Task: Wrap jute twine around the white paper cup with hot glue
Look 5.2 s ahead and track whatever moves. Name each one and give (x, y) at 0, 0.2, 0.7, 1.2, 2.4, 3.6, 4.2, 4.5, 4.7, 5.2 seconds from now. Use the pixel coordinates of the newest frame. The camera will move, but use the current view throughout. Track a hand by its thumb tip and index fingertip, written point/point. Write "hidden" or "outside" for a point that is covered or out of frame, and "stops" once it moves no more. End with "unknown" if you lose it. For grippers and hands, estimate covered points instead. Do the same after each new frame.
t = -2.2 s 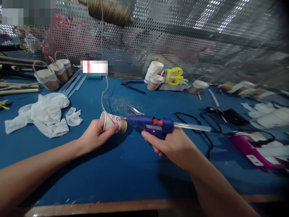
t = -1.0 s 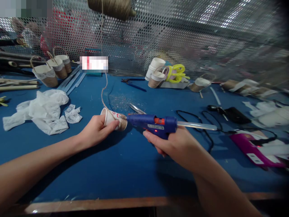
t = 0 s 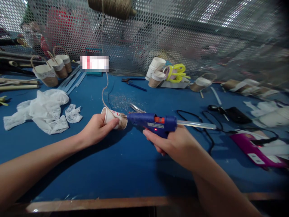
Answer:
white paper cup partly wrapped in twine: (115, 119) (115, 119) (114, 118) (114, 118) (114, 117) (117, 121) (118, 125) (119, 127) (120, 128) (120, 130)
blue hot glue gun: (155, 124) (155, 125) (154, 127) (154, 127) (152, 130) (159, 118) (154, 96) (158, 99) stops
jute twine strand: (103, 92) (103, 92) (103, 92) (104, 93) (103, 92) (105, 90) (105, 88) (106, 89) (108, 91) (143, 84)
left hand: (118, 121)/(118, 125) (118, 120)/(118, 124) (118, 117)/(118, 120) (119, 118)/(120, 120) (118, 114)/(119, 117) (118, 128)/(118, 132) (120, 129)/(117, 136) (121, 132)/(115, 140) (123, 133)/(115, 140) (126, 129)/(124, 131)
right hand: (143, 130)/(154, 143) (143, 132)/(152, 143) (147, 136)/(153, 150) (153, 139)/(141, 140) (157, 139)/(142, 139) (146, 128)/(151, 135) (153, 93)/(152, 89) (120, 98)/(120, 109) (107, 107)/(104, 111) (135, 97)/(133, 99)

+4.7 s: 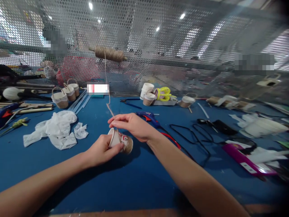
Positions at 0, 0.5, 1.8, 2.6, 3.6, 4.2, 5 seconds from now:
white paper cup partly wrapped in twine: (121, 141) (120, 142) (122, 144) (121, 140) (115, 135) (115, 138) (114, 134)
blue hot glue gun: (149, 117) (149, 117) (149, 117) (149, 117) (149, 117) (149, 117) (155, 111)
jute twine strand: (111, 112) (135, 108) (127, 115) (121, 114) (111, 114) (106, 111) (103, 109)
left hand: (123, 145)/(117, 152) (125, 140)/(124, 143) (124, 149)/(120, 154) (122, 146)/(121, 151) (118, 132)/(118, 134) (118, 132)/(118, 139) (116, 130)/(117, 136)
right hand: (111, 124)/(108, 127) (130, 116)/(129, 117) (123, 126)/(125, 131) (124, 122)/(124, 126) (124, 127)/(118, 127) (150, 105)/(145, 105) (147, 118)/(150, 122)

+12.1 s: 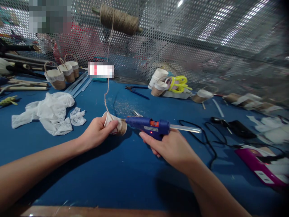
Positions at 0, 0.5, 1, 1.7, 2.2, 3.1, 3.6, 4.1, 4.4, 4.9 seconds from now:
white paper cup partly wrapped in twine: (115, 124) (114, 123) (114, 124) (115, 124) (118, 127) (122, 131) (126, 139) stops
blue hot glue gun: (150, 127) (152, 131) (152, 132) (149, 123) (161, 104) (162, 107) (163, 110) stops
jute twine strand: (106, 95) (105, 95) (105, 95) (106, 94) (107, 93) (144, 94) (145, 101) (140, 103) (137, 104) (134, 104)
left hand: (118, 122)/(117, 130) (118, 119)/(120, 126) (117, 119)/(120, 124) (117, 123)/(117, 131) (120, 124)/(120, 132) (126, 123)/(127, 130) (133, 137)/(131, 140) (130, 140)/(129, 143) (127, 141)/(127, 144) (127, 139)/(127, 141)
right hand: (141, 133)/(153, 147) (143, 138)/(156, 152) (143, 139)/(158, 158) (139, 131)/(150, 145) (159, 103)/(157, 108) (140, 106)/(133, 107) (137, 111)/(136, 113) (133, 115)/(133, 119) (131, 118)/(131, 122) (127, 120)/(127, 124)

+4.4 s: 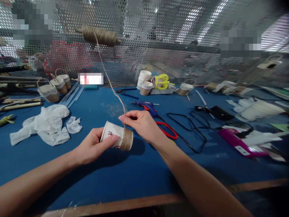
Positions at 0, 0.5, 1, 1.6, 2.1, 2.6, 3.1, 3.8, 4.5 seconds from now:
white paper cup partly wrapped in twine: (118, 136) (117, 135) (108, 127) (107, 124) (110, 124) (112, 125) (110, 129) (112, 135) (115, 143)
jute twine strand: (122, 105) (120, 106) (106, 103) (103, 103) (106, 101) (110, 103) (108, 104) stops
spool of jute twine: (100, 36) (100, 36) (100, 36) (100, 36) (100, 36) (100, 36) (100, 36) (100, 36) (98, 29)
left hand: (118, 137)/(119, 140) (117, 135)/(119, 138) (109, 118)/(111, 124) (108, 119)/(112, 121) (111, 125)/(115, 125) (115, 129)/(117, 124) (116, 130)/(115, 129) (116, 129)/(116, 135) (120, 135)/(121, 143)
right hand: (119, 117)/(120, 121) (117, 120)/(118, 124) (125, 109)/(123, 116) (112, 128)/(118, 124) (125, 110)/(125, 113) (120, 122)/(124, 125) (125, 118)/(124, 119) (123, 110)/(118, 114) (108, 97)/(102, 99)

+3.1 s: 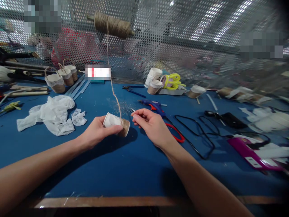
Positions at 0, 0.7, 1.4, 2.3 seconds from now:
white paper cup partly wrapped in twine: (116, 125) (118, 132) (122, 140) (119, 133)
spool of jute twine: (112, 26) (112, 26) (113, 14) (113, 14)
left hand: (123, 127)/(121, 125) (122, 126)/(122, 132) (128, 133)/(127, 141) (124, 127)/(124, 133)
right hand: (133, 115)/(132, 116) (132, 107)/(126, 111) (116, 92)/(110, 94) (153, 102)/(157, 105)

